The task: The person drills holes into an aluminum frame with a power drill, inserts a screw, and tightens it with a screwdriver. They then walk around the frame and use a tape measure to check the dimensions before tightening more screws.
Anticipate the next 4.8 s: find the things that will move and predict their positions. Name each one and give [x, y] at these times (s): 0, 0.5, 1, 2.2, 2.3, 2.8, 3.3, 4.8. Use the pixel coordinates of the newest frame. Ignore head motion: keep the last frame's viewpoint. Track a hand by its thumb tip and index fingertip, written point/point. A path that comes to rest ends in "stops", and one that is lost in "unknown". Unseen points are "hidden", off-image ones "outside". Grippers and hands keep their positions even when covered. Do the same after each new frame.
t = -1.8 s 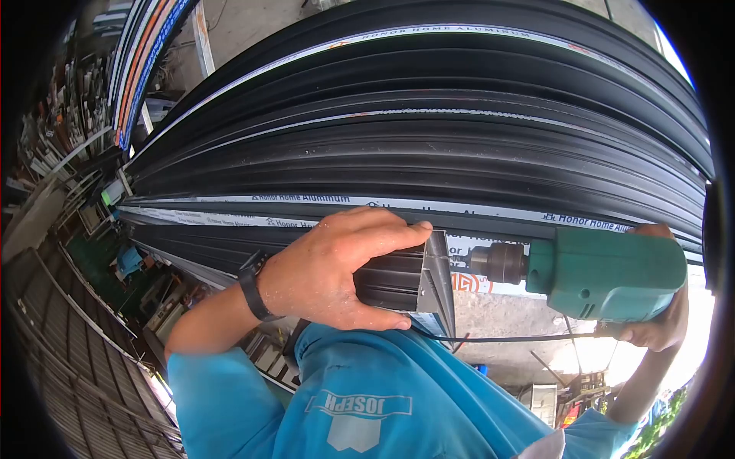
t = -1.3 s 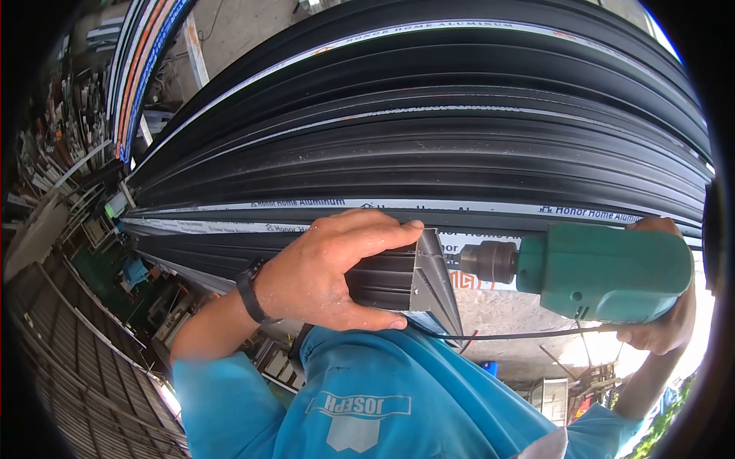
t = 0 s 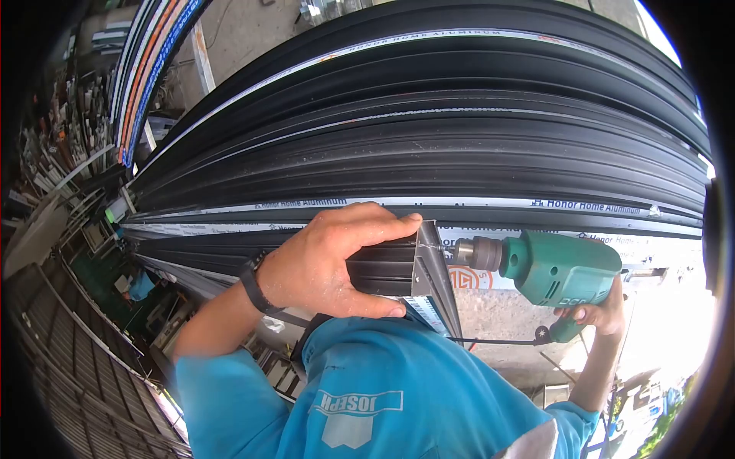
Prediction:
green corded power drill: [554, 269] [552, 269] [549, 280] [238, 345] [239, 344] [251, 350] [250, 363] [241, 419]
yellow and black screwdriver: hidden hidden hidden [315, 328] [368, 278] [379, 326] [311, 337] [209, 372]
left hand: [393, 313]/[423, 224] [393, 315]/[424, 227] [393, 315]/[422, 231] [253, 363]/[246, 331] [245, 357]/[243, 334] [263, 369]/[252, 341] [253, 379]/[249, 349] [239, 423]/[245, 420]
right hand: [576, 311]/[584, 239] [573, 311]/[577, 251] [566, 322]/[558, 274] [325, 352]/[323, 321] [371, 294]/[368, 277] [379, 332]/[383, 328] [314, 344]/[315, 339] [213, 376]/[212, 376]

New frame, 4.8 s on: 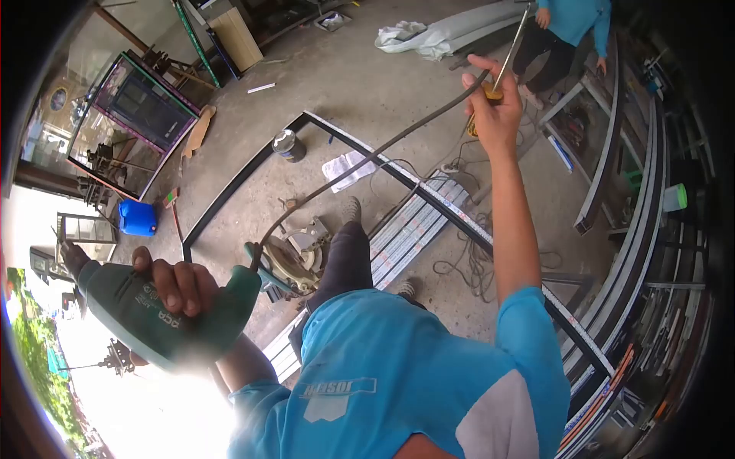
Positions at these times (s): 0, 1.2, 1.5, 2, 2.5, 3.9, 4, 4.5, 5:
green corded power drill: [152, 312] outside outside outside outside [549, 23] [551, 23] [562, 32] [557, 26]
yellow and black screwdriver: [495, 88] [438, 16] [471, 67] [474, 68] [491, 49] [557, 23] [558, 23] [567, 33] [561, 25]
left hand: [142, 366]/[140, 256] outside outside outside outside [554, 19]/[554, 23] [555, 20]/[555, 24] [566, 30]/[565, 34] [556, 23]/[557, 29]
right hand: [466, 76]/[474, 63] [429, 16]/[434, 15] [458, 63]/[470, 66] [465, 61]/[471, 69] [487, 43]/[487, 49] [553, 16]/[554, 24] [555, 17]/[556, 24] [562, 24]/[565, 34] [557, 16]/[560, 28]

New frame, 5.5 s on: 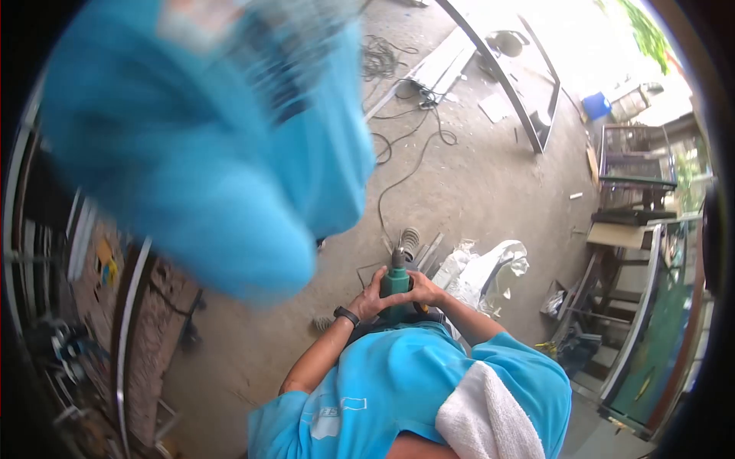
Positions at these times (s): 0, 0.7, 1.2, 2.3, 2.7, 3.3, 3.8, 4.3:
green corded power drill: [396, 287] [487, 124] [379, 109] [297, 148] [293, 148] [293, 148] hidden hidden
yellow and black screwdriver: [419, 305] [499, 152] [498, 177] [494, 176] [502, 169] [472, 136] [408, 243] [325, 360]
left hand: [401, 298]/[384, 267] [489, 133]/[479, 127] [391, 107]/[379, 110] [322, 151]/[317, 149] [407, 151]/[396, 152] [451, 145]/[434, 148] [404, 272]/[392, 275] [322, 357]/[320, 354]
right hand: [395, 300]/[389, 278] [501, 116]/[481, 130] [489, 166]/[490, 177] [489, 177]/[490, 183] [495, 169]/[498, 175] [463, 124]/[460, 127] [408, 193]/[407, 193] [328, 282]/[328, 278]

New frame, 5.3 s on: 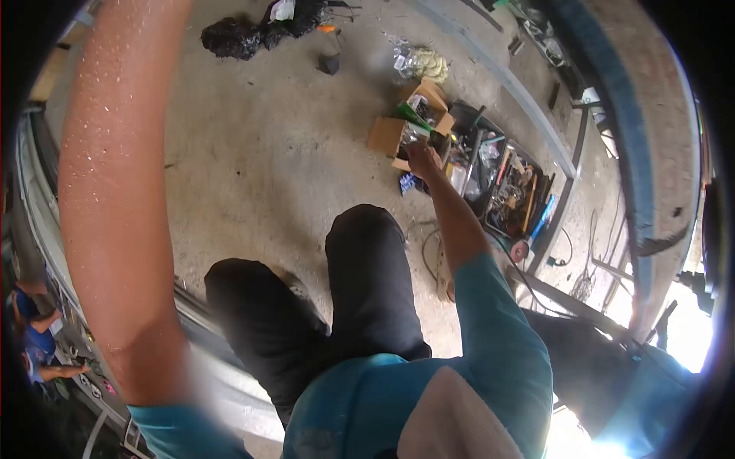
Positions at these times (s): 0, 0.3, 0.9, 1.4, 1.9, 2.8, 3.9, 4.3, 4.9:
yellow and black screwdriver: hidden hidden hidden hidden outside outside outside outside [543, 451]

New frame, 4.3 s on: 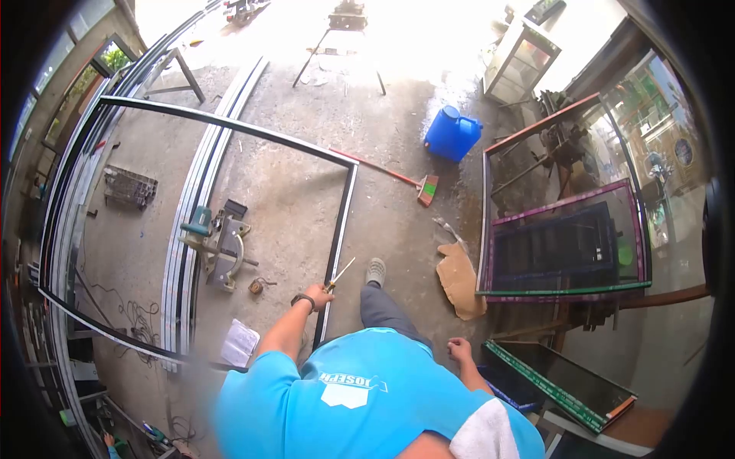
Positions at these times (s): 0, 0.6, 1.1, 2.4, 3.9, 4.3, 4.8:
yellow and black screwdriver: [332, 283] [328, 173] [310, 75] [196, 29] [123, 72] [117, 77] [113, 82]
left hand: [333, 301]/[325, 298] [332, 174]/[325, 179] [317, 76]/[308, 75] [202, 27]/[201, 28] [109, 87]/[108, 89] [106, 95]/[107, 95] [104, 100]/[104, 100]
right hand: [447, 345]/[447, 342] [418, 120]/[415, 121] [416, 105]/[414, 106] [196, 25]/[195, 35] [125, 68]/[124, 70] [120, 74]/[118, 75] [116, 79]/[113, 81]

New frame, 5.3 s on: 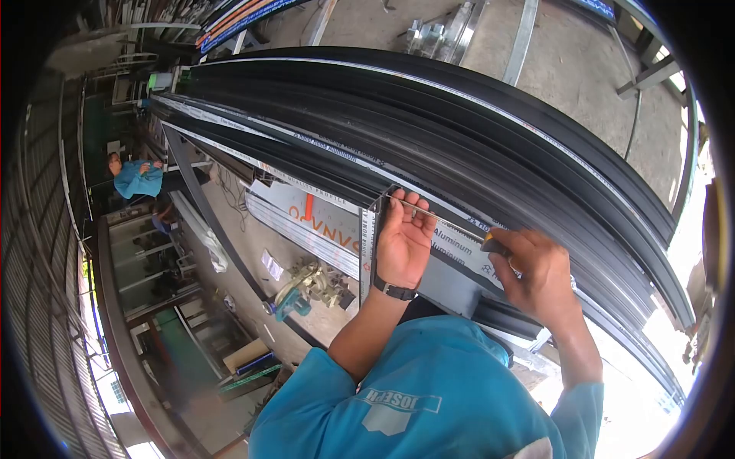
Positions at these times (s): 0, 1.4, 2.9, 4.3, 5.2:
left hand: [392, 202]/[401, 195] [317, 220]/[321, 206] [348, 191]/[369, 189] [335, 188]/[360, 178] [335, 190]/[362, 179]
right hand: [501, 260]/[500, 235] [478, 241]/[492, 246] [477, 249]/[484, 247] stops

